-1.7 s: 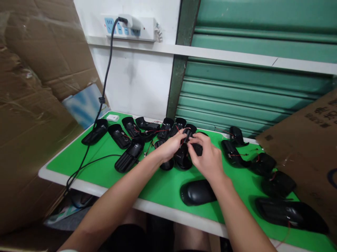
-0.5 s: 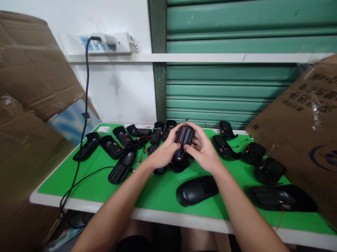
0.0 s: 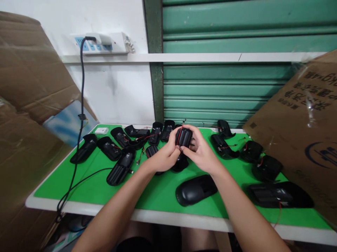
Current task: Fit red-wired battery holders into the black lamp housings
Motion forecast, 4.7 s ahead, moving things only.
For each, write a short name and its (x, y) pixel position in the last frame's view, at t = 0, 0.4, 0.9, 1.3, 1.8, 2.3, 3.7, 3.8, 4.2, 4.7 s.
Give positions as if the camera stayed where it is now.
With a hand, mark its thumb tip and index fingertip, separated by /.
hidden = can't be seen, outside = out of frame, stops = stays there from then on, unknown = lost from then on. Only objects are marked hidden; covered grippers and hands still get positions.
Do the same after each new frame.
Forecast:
black lamp housing with red-wired battery holder: (182, 146) (183, 146) (180, 146) (177, 147) (182, 146) (183, 146) (216, 135) (215, 142) (213, 150) (211, 152)
black lamp housing with red-wired battery holder: (196, 190) (196, 190) (196, 190) (196, 190) (196, 190) (196, 190) (196, 190) (196, 190) (196, 190) (199, 179)
left hand: (179, 146)/(181, 127) (180, 146)/(182, 127) (177, 148)/(178, 124) (177, 145)/(176, 124) (179, 145)/(180, 125) (180, 146)/(182, 126) (183, 141)/(185, 132) (183, 143)/(187, 140) (199, 176)/(195, 163) (196, 188)/(203, 172)
right hand: (181, 147)/(182, 127) (179, 147)/(182, 127) (183, 146)/(180, 139) (180, 144)/(178, 144) (181, 145)/(182, 123) (180, 145)/(181, 124) (217, 129)/(218, 116) (217, 132)/(213, 122) (216, 138)/(211, 129) (213, 128)/(214, 120)

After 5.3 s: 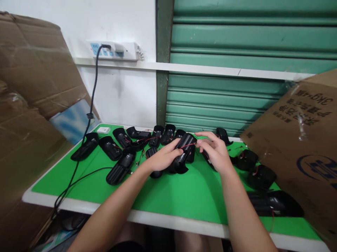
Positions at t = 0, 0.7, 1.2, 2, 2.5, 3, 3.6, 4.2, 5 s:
black lamp housing with red-wired battery holder: (183, 152) (177, 149) (178, 153) (177, 156) (176, 157) (175, 157) (176, 164) (175, 159) (176, 158)
left hand: (183, 150)/(189, 142) (179, 141)/(179, 138) (184, 149)/(181, 141) (183, 157)/(184, 148) (184, 148)/(182, 146) (181, 144)/(180, 143) (185, 151)/(189, 144) (178, 142)/(182, 135) (181, 144)/(183, 137)
right hand: (196, 140)/(195, 135) (193, 143)/(195, 137) (194, 141)/(197, 136) (191, 142)/(196, 137) (189, 144)/(187, 139) (187, 147)/(185, 147) (189, 144)/(189, 135) (189, 147)/(187, 145) (188, 144)/(192, 133)

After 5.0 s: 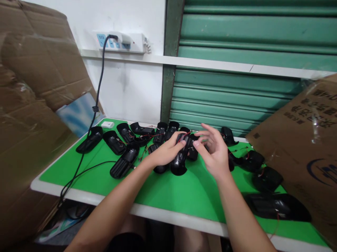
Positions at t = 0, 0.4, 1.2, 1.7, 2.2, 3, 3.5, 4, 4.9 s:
black lamp housing with red-wired battery holder: (181, 155) (181, 151) (178, 150) (178, 152) (178, 152) (178, 152) (184, 146) (188, 148) (183, 147)
left hand: (186, 141)/(187, 134) (182, 138)/(183, 130) (179, 135)/(184, 129) (181, 136)/(188, 134) (180, 136)/(187, 137) (178, 142)/(185, 135) (182, 144)/(185, 128) (185, 145)/(187, 131) (181, 141)/(183, 130)
right hand: (193, 141)/(198, 130) (186, 141)/(190, 142) (184, 148)/(179, 147) (184, 148)/(186, 135) (184, 147)/(187, 139) (183, 150)/(182, 148) (190, 143)/(198, 126) (187, 147)/(190, 127) (190, 148)/(197, 122)

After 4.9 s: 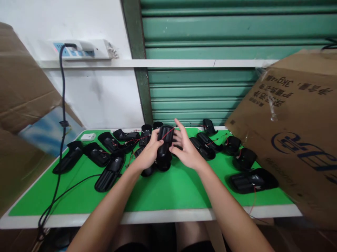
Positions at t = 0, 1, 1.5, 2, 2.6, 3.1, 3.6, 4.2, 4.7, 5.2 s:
black lamp housing with red-wired battery holder: (203, 148) (213, 151) (216, 157) stops
black lamp housing with red-wired battery holder: (164, 146) (202, 160) (186, 167) stops
black lamp housing with red-wired battery holder: hidden (168, 136) (168, 136) (168, 136) (165, 131) (161, 147) (166, 158) (163, 152) stops
left hand: (163, 140)/(165, 130) (200, 160)/(198, 156) (168, 145)/(172, 146) (163, 148)/(165, 140) (143, 126)/(159, 137) (160, 139)/(167, 132) (172, 148)/(176, 143) (163, 137)/(170, 132) (157, 133)/(163, 127) (158, 134)/(164, 128)
right hand: (172, 146)/(175, 120) (206, 143)/(200, 139) (180, 137)/(179, 137) (183, 133)/(182, 130) (159, 120)/(153, 120) (173, 121)/(171, 120) (167, 133)/(165, 129) (167, 132)/(169, 132) (163, 137)/(162, 135) (163, 141)/(164, 128)

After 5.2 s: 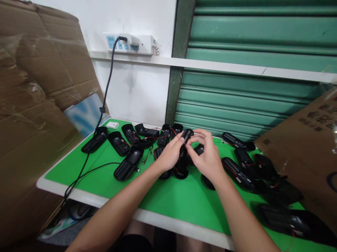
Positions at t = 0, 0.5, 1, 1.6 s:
right hand: (188, 145)/(192, 132) (187, 145)/(193, 135) (187, 146)/(191, 139) (187, 148)/(188, 146)

